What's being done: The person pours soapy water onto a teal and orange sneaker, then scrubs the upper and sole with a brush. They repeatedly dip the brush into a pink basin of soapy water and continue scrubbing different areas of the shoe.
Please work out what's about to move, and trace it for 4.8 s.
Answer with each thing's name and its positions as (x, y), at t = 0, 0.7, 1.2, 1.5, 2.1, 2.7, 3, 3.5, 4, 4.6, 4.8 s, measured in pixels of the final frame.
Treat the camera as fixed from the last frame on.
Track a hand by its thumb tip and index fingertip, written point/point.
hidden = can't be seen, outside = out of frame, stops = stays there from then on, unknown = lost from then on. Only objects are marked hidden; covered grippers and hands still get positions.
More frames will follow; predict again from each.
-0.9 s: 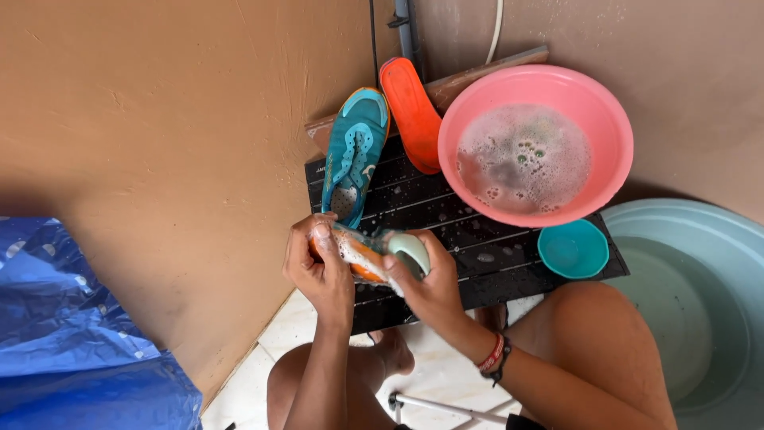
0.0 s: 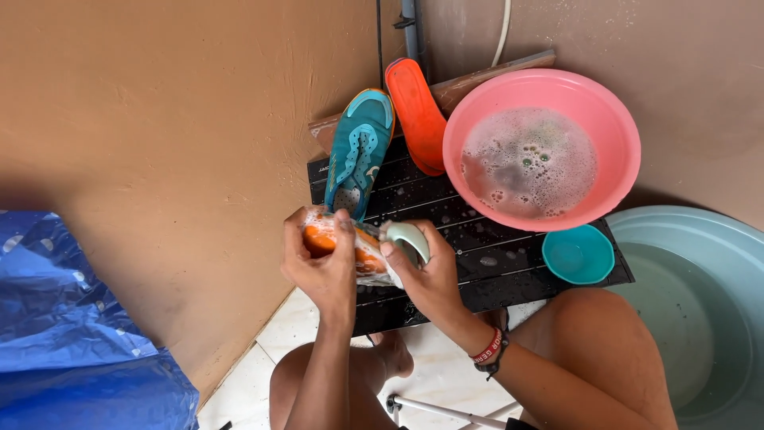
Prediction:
soapy teal and orange sneaker: (358, 248) (349, 250) (353, 256) (364, 270) (356, 244) (361, 241) (364, 237) (365, 239) (368, 243) stops
pale green scrub brush: (406, 242) (391, 256) (397, 284) (379, 238) (417, 241) (404, 255) (408, 262) (409, 260) stops
left hand: (346, 212)/(324, 209) (323, 225)/(347, 223) (322, 218)/(346, 229) (341, 229)/(362, 237) (346, 200)/(307, 195) (345, 205)/(311, 187) (349, 202)/(317, 186) (353, 205)/(320, 189) (355, 214)/(325, 195) (360, 220)/(333, 199) (367, 224)/(341, 199)
right hand: (384, 247)/(391, 229) (370, 275)/(376, 242) (381, 305)/(383, 272) (353, 252)/(366, 220) (406, 240)/(418, 228) (398, 252)/(399, 259) (395, 267)/(393, 269) (393, 257)/(395, 268) (398, 244)/(395, 259) (407, 256)/(409, 266) (402, 253)/(395, 263)

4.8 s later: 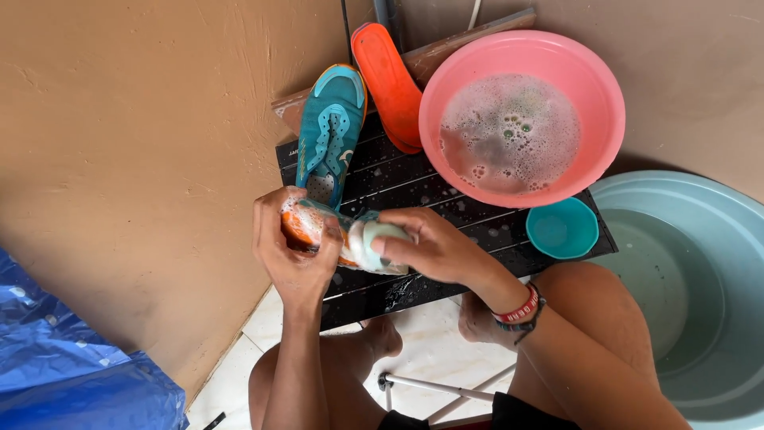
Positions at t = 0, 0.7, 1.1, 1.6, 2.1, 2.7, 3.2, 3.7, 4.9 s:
soapy teal and orange sneaker: (343, 239) (330, 231) (329, 233) (330, 229) (324, 231) (326, 233) (337, 237) (374, 281) (395, 250)
pale green scrub brush: (381, 245) (376, 236) (377, 245) (379, 252) (370, 229) (371, 232) (431, 229) (420, 228) (408, 210)
left hand: (333, 215)/(303, 188) (308, 194)/(274, 180) (307, 189)/(270, 178) (308, 185)/(270, 174) (301, 186)/(262, 177) (301, 191)/(262, 181) (292, 221)/(267, 230) (340, 329)/(331, 332) (412, 310)/(387, 298)
right hand: (375, 243)/(370, 253) (363, 249)/(361, 247) (357, 254)/(381, 262) (367, 257)/(394, 264) (368, 222)/(378, 242) (371, 220)/(373, 239) (419, 218)/(424, 232) (405, 220)/(436, 231) (401, 218)/(415, 208)

